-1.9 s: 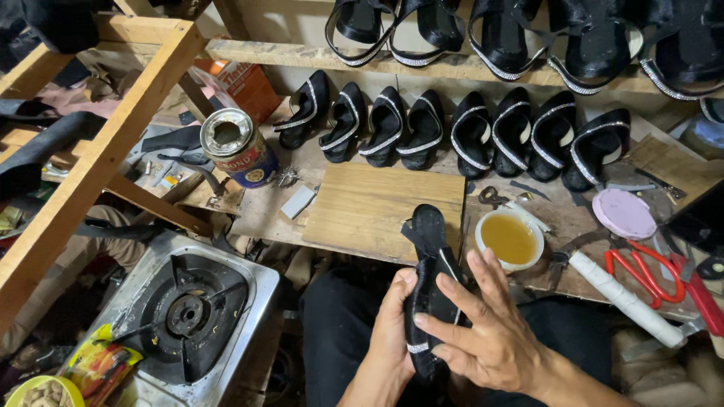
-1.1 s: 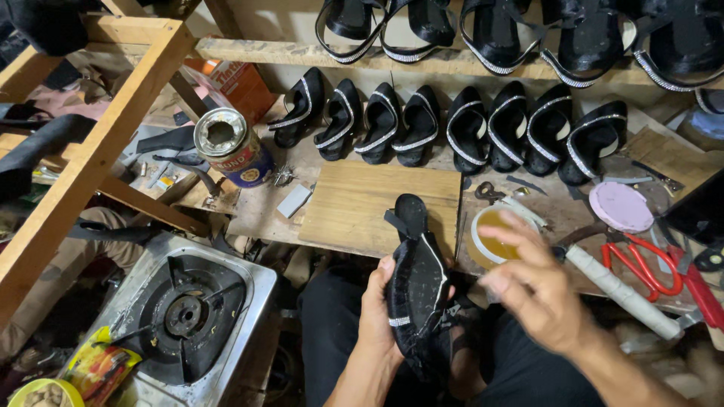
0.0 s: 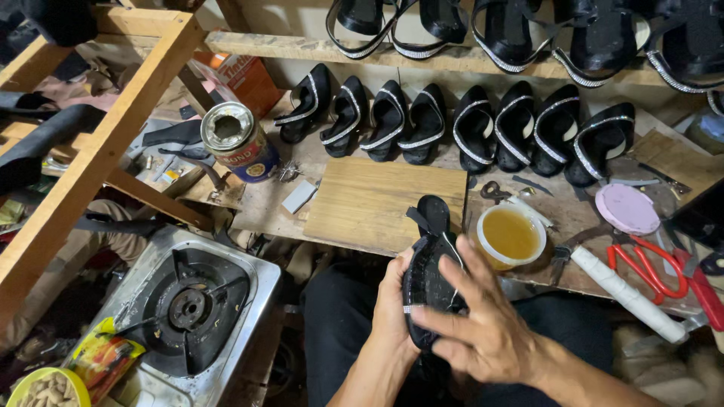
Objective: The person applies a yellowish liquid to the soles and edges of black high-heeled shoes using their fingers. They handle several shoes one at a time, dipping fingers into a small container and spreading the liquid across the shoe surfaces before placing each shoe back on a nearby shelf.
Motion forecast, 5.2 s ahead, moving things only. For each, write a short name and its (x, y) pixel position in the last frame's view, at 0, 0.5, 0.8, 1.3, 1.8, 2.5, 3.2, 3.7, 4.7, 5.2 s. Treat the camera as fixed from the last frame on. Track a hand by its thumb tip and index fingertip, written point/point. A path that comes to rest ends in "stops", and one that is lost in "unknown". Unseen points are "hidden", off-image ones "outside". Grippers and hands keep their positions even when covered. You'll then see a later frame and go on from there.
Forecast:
black slingback shoe with rhinestone trim: (431, 275) (421, 274) (418, 269) (429, 267) (434, 272) (422, 303) (444, 321) (442, 323) (420, 277) (447, 333)
left hand: (406, 252)/(431, 247) (393, 248)/(422, 247) (391, 243)/(419, 239) (400, 243)/(429, 241) (405, 249)/(432, 248) (400, 288)/(431, 260) (420, 315)/(450, 282) (421, 323)/(446, 288) (400, 294)/(399, 257) (356, 297)/(427, 322)
right hand: (439, 347)/(419, 318) (470, 294)/(464, 270) (501, 259)/(509, 236) (448, 355)/(431, 323) (448, 359)/(430, 333) (501, 267)/(511, 238) (469, 303)/(466, 244) (473, 306)/(459, 279) (473, 334)/(463, 282) (525, 299)/(505, 230)

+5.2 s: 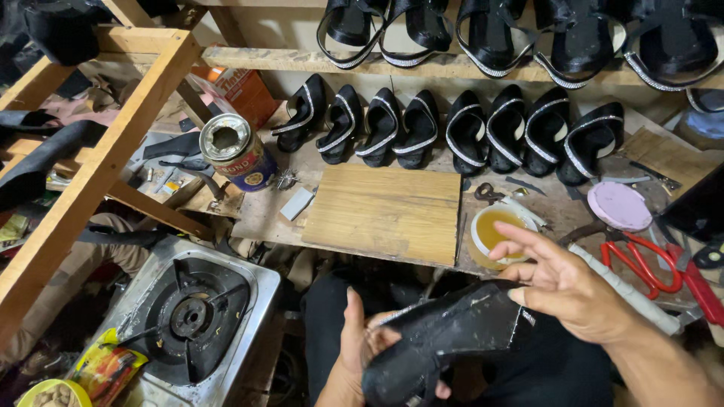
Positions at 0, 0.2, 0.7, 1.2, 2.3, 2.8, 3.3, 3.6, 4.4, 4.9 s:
black slingback shoe with rhinestone trim: (445, 333) (447, 336) (420, 297) (420, 278) (439, 269) (445, 266) (439, 272) (439, 270) (412, 296) (428, 304)
left hand: (354, 301)/(424, 324) (397, 323)/(439, 313) (390, 300)/(408, 279) (388, 279)/(406, 264) (405, 269)/(425, 260) (406, 269)/(425, 255) (402, 268)/(422, 254) (402, 271)/(421, 259) (373, 294)/(398, 276) (392, 301)/(417, 283)
right hand: (521, 298)/(499, 230) (506, 291)/(483, 238) (493, 268)/(508, 237) (507, 260)/(515, 263) (440, 347)/(426, 317) (434, 351)/(416, 325) (446, 362)/(426, 343) (442, 354)/(426, 330) (496, 264)/(507, 240) (478, 289)/(460, 248)

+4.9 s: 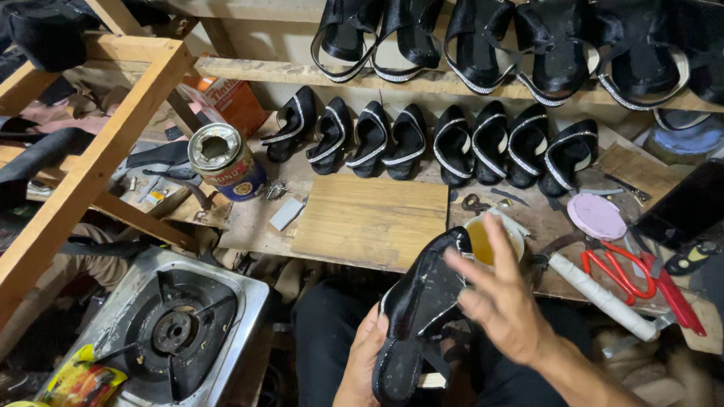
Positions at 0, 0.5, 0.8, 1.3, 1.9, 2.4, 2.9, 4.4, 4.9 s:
black slingback shoe with rhinestone trim: (419, 313) (419, 295) (416, 316) (428, 334) (435, 294) (406, 266) (218, 46) (283, 27) (283, 27)
left hand: (383, 310)/(406, 293) (384, 301)/(402, 284) (383, 318)/(406, 300) (383, 331)/(406, 319) (379, 365)/(378, 323) (361, 342)/(348, 309) (220, 133)/(196, 109) (408, 268)/(410, 236) unknown
right hand: (467, 297)/(449, 257) (417, 386)/(404, 343) (460, 301)/(446, 274) (493, 289)/(480, 229) (486, 254)/(485, 188) (501, 236)/(496, 187) (442, 354)/(431, 309) (410, 363)/(398, 333) (498, 341)/(493, 307)

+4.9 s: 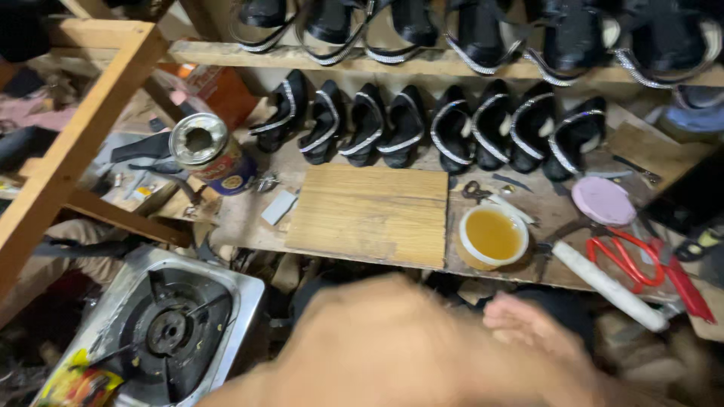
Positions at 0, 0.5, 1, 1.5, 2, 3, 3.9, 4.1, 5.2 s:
black slingback shoe with rhinestone trim: (575, 137) (575, 137) (601, 140) (581, 151) (408, 254) (391, 288) (413, 320) (420, 321) (431, 334)
right hand: (501, 332)/(496, 297) (544, 172)/(565, 135) (596, 130)/(616, 96) (595, 130)/(614, 98) (422, 341)/(412, 324) (473, 253)/(479, 226) (464, 348)/(445, 300) (443, 352)/(428, 294) (461, 334)/(444, 312)

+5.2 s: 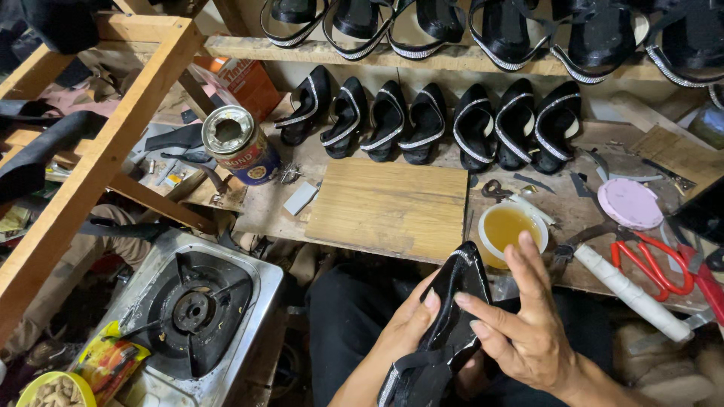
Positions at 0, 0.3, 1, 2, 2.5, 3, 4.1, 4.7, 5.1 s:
black slingback shoe with rhinestone trim: (443, 328) (445, 327) (425, 308) (435, 302) (439, 312) (417, 300) (445, 312) (429, 307) (436, 311)
left hand: (435, 294)/(456, 271) (435, 294)/(456, 272) (404, 271)/(437, 270) (417, 270)/(441, 267) (419, 278)/(445, 270) (399, 279)/(417, 254) (424, 298)/(451, 264) (398, 289)/(430, 259) (407, 299)/(434, 261)
right hand: (474, 329)/(458, 306) (474, 340)/(457, 317) (490, 260)/(502, 231) (454, 355)/(440, 324) (463, 352)/(446, 325) (494, 261)/(507, 229) (462, 315)/(445, 288) (492, 260)/(505, 232) (511, 260)/(499, 265)

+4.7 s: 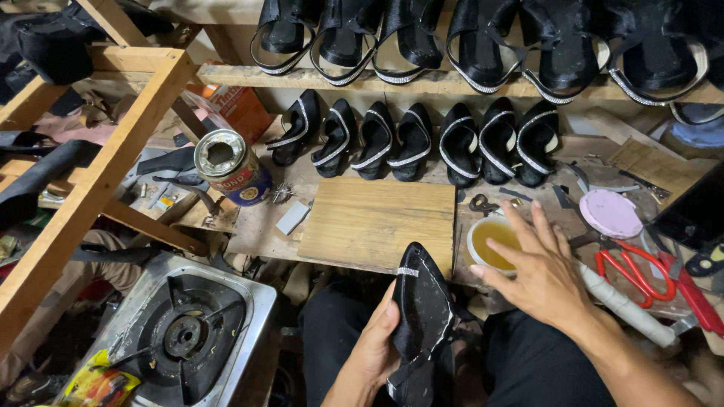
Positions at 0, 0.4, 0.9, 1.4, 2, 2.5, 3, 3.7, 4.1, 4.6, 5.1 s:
black slingback shoe with rhinestone trim: (422, 322) (430, 326) (431, 330) (436, 332) (431, 328) (396, 283) (419, 331) (415, 322) (433, 328) stops
left hand: (391, 304)/(422, 273) (400, 315)/(426, 276) (411, 322)/(433, 280) (415, 327)/(439, 284) (404, 310)/(431, 274) (350, 285)/(383, 250) (394, 300)/(441, 298) (394, 288)/(419, 282) (413, 296)/(434, 288) (420, 302)/(439, 297) (418, 300)/(435, 300)
right hand: (482, 273)/(494, 244) (500, 272)/(489, 277) (447, 313)/(435, 278) (459, 300)/(445, 270) (447, 329)/(431, 302) (468, 334)/(463, 272) (472, 275)/(463, 236) (495, 287)/(487, 285) (449, 336)/(434, 293) (459, 313)/(455, 263) (462, 328)/(442, 304)

